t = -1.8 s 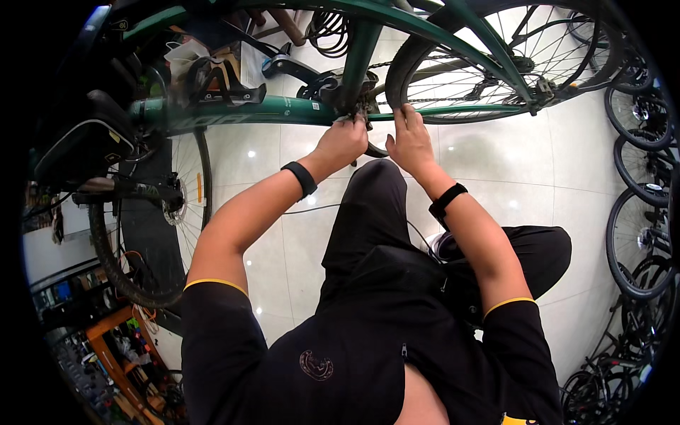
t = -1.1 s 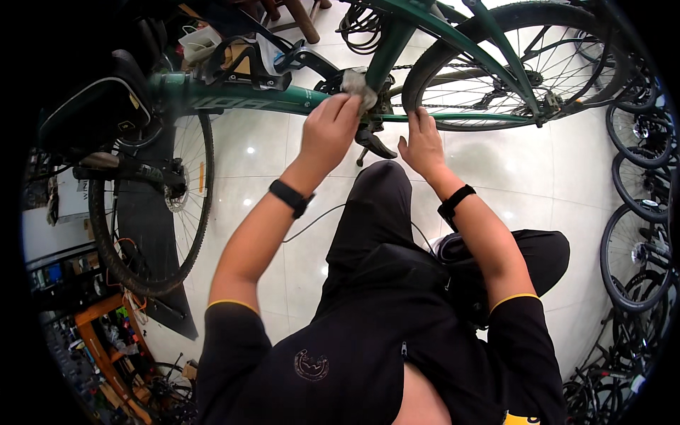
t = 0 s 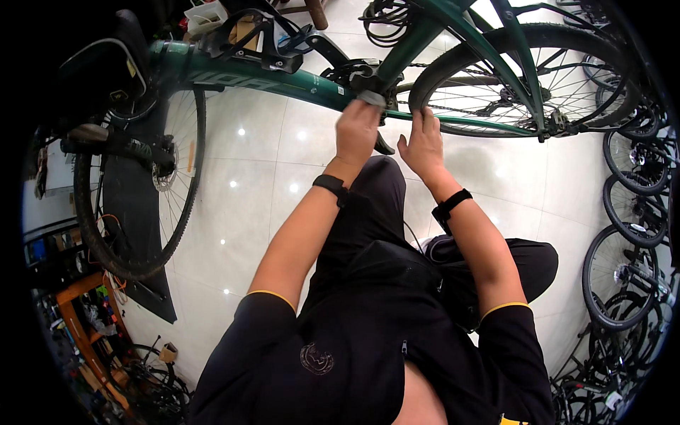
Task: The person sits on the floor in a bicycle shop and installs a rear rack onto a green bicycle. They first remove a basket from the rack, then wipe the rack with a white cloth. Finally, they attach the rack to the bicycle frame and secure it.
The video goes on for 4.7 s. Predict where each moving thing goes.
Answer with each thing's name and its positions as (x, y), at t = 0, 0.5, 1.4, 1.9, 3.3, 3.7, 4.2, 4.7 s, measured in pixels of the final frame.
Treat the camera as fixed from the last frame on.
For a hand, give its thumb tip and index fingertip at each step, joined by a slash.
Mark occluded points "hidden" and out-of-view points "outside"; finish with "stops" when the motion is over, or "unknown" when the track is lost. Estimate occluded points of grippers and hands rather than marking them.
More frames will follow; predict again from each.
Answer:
small dirty white cloth: (371, 100) (365, 97) (362, 115) (364, 112) (367, 113) (377, 109) (377, 108) (358, 117)
left hand: (384, 112)/(382, 105) (362, 100)/(360, 95) (348, 124)/(350, 118) (351, 124)/(357, 116) (324, 93)/(317, 93) (324, 89)/(316, 88) stops
right hand: (405, 137)/(418, 108) (406, 137)/(419, 109) (406, 135)/(415, 108) (408, 137)/(417, 109) (355, 120)/(358, 119) (370, 113)/(371, 112) (371, 113)/(371, 112) (357, 125)/(355, 123)

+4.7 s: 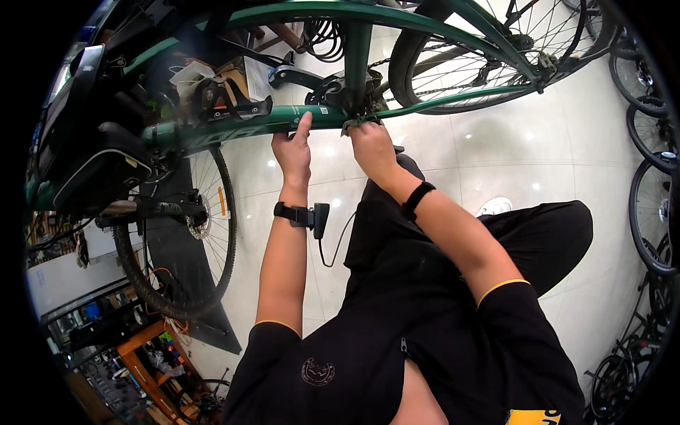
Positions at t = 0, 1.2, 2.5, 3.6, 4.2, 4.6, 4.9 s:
small dirty white cloth: (353, 127) (374, 124) (631, 275) hidden outside outside hidden
left hand: (309, 115)/(303, 115) (338, 207)/(332, 201) (242, 412)/(238, 403) outside outside outside outside
right hand: (354, 135)/(352, 134) (372, 121)/(374, 124) (631, 276)/(633, 270) unknown

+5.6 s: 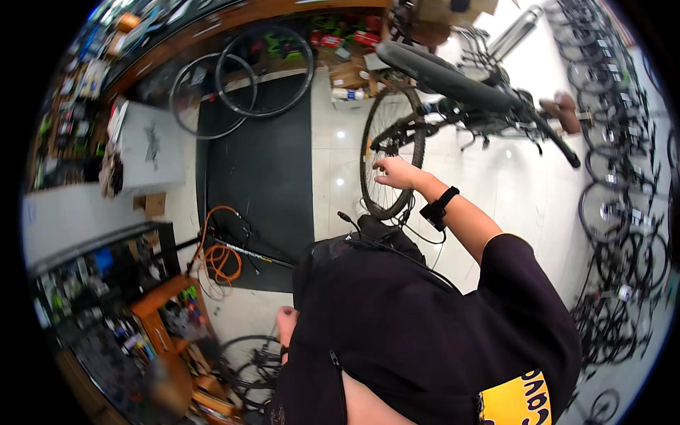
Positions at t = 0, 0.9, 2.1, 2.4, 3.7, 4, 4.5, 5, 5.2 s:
left hand: (295, 309)/(292, 310) (352, 256)/(365, 235) (396, 135)/(387, 136) (394, 136)/(388, 140) (394, 138)/(391, 141) (396, 138)/(392, 141) (393, 133)/(392, 137) (371, 133)/(363, 130) (308, 161)/(303, 158)
right hand: (377, 180)/(376, 168) (375, 337)/(430, 306) (429, 196)/(425, 197) (417, 148)/(411, 151) (412, 140)/(410, 149) (412, 139)/(409, 147) (415, 134)/(410, 148) (416, 269)/(409, 274) (390, 298)/(385, 303)

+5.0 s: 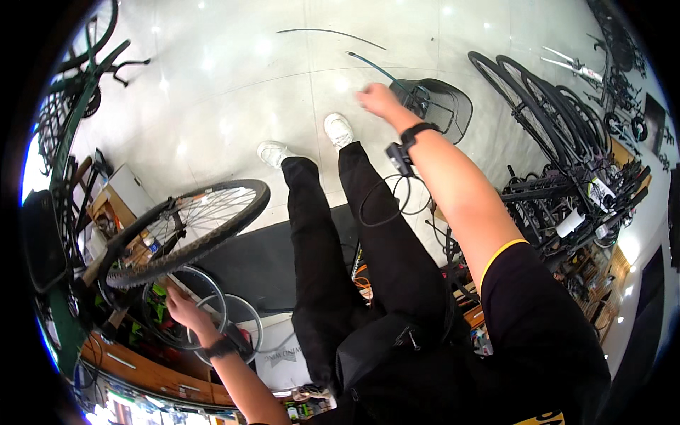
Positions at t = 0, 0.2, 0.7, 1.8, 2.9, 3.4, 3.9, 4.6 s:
black metal bicycle rack: (414, 102) (414, 102) (417, 99) (451, 110) (464, 157) (467, 160) (473, 153) (445, 140)
dark green cable lock: (378, 70) (378, 70) (378, 70) (438, 88) (439, 119) (436, 125) (433, 96) (478, 101)
left hand: (169, 289)/(173, 286) (235, 317)/(235, 318) (264, 313)/(265, 313) (261, 233)/(262, 232) (253, 247)/(253, 247) (252, 253)/(252, 252) (253, 261)/(253, 260) (240, 259)/(238, 258)
right hand: (355, 95)/(364, 101) (408, 123)/(415, 126) (406, 111)/(407, 111) (468, 121)/(470, 119) (464, 153)/(460, 145) (466, 150)/(470, 155) (486, 125)/(480, 139) (463, 155)/(449, 153)

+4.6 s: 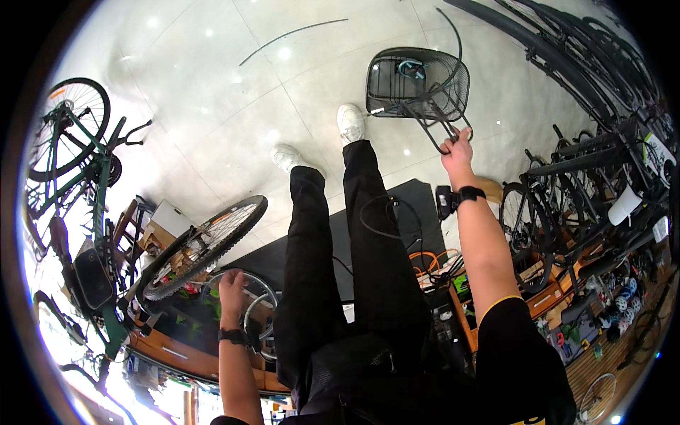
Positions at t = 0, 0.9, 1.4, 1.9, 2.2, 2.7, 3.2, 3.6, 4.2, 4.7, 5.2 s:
black metal bicycle rack: (433, 115) (423, 127) (392, 152) (356, 164) (336, 171) (278, 193) (220, 232) (220, 270) (164, 282) (164, 294) (166, 282)
dark green cable lock: (459, 53) (462, 72) (476, 96) (420, 156) (397, 160) (467, 110) (400, 104) (251, 275) hidden hidden hidden
left hand: (241, 273)/(242, 271) (248, 255)/(249, 253) (382, 234)/(373, 203) (362, 211)/(343, 204) (338, 216)/(318, 208) (291, 223)/(276, 219) (261, 262)/(245, 251) (238, 251)/(214, 247) (212, 301)/(206, 299) (160, 305)/(161, 296) (153, 293)/(153, 289)
right hand: (470, 126)/(453, 128) (451, 101)/(463, 113) (440, 157)/(432, 159) (448, 123)/(442, 100) (432, 144)/(428, 133) (524, 124)/(538, 131) (438, 116)/(443, 102) (230, 294)/(252, 295) (155, 274)/(169, 270) (151, 280)/(162, 272) (152, 272)/(165, 266)

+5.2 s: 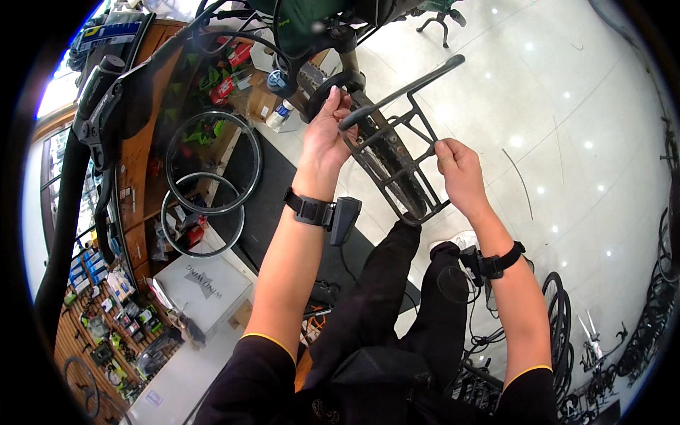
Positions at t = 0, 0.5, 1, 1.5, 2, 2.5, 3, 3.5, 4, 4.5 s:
black metal bicycle rack: (395, 143) (375, 137) (362, 134) (364, 133) (444, 156) (448, 157) (447, 159) (448, 155) (446, 158) (425, 153)
left hand: (332, 90)/(342, 93) (319, 112)/(329, 106) (329, 137)/(337, 136) (334, 132)/(339, 136) (334, 133)/(345, 135) (337, 130)/(347, 135) (335, 132)/(347, 134) (334, 130)/(346, 132) (336, 129)/(346, 132) (340, 129)/(348, 133)
right hand: (437, 142)/(433, 157) (429, 139)/(424, 154) (419, 131)/(418, 146) (429, 130)/(426, 147) (473, 153)/(458, 166) (476, 155)/(474, 176) (476, 155)/(471, 175) (476, 152)/(473, 174) (475, 153)/(461, 167) (457, 157)/(456, 177)

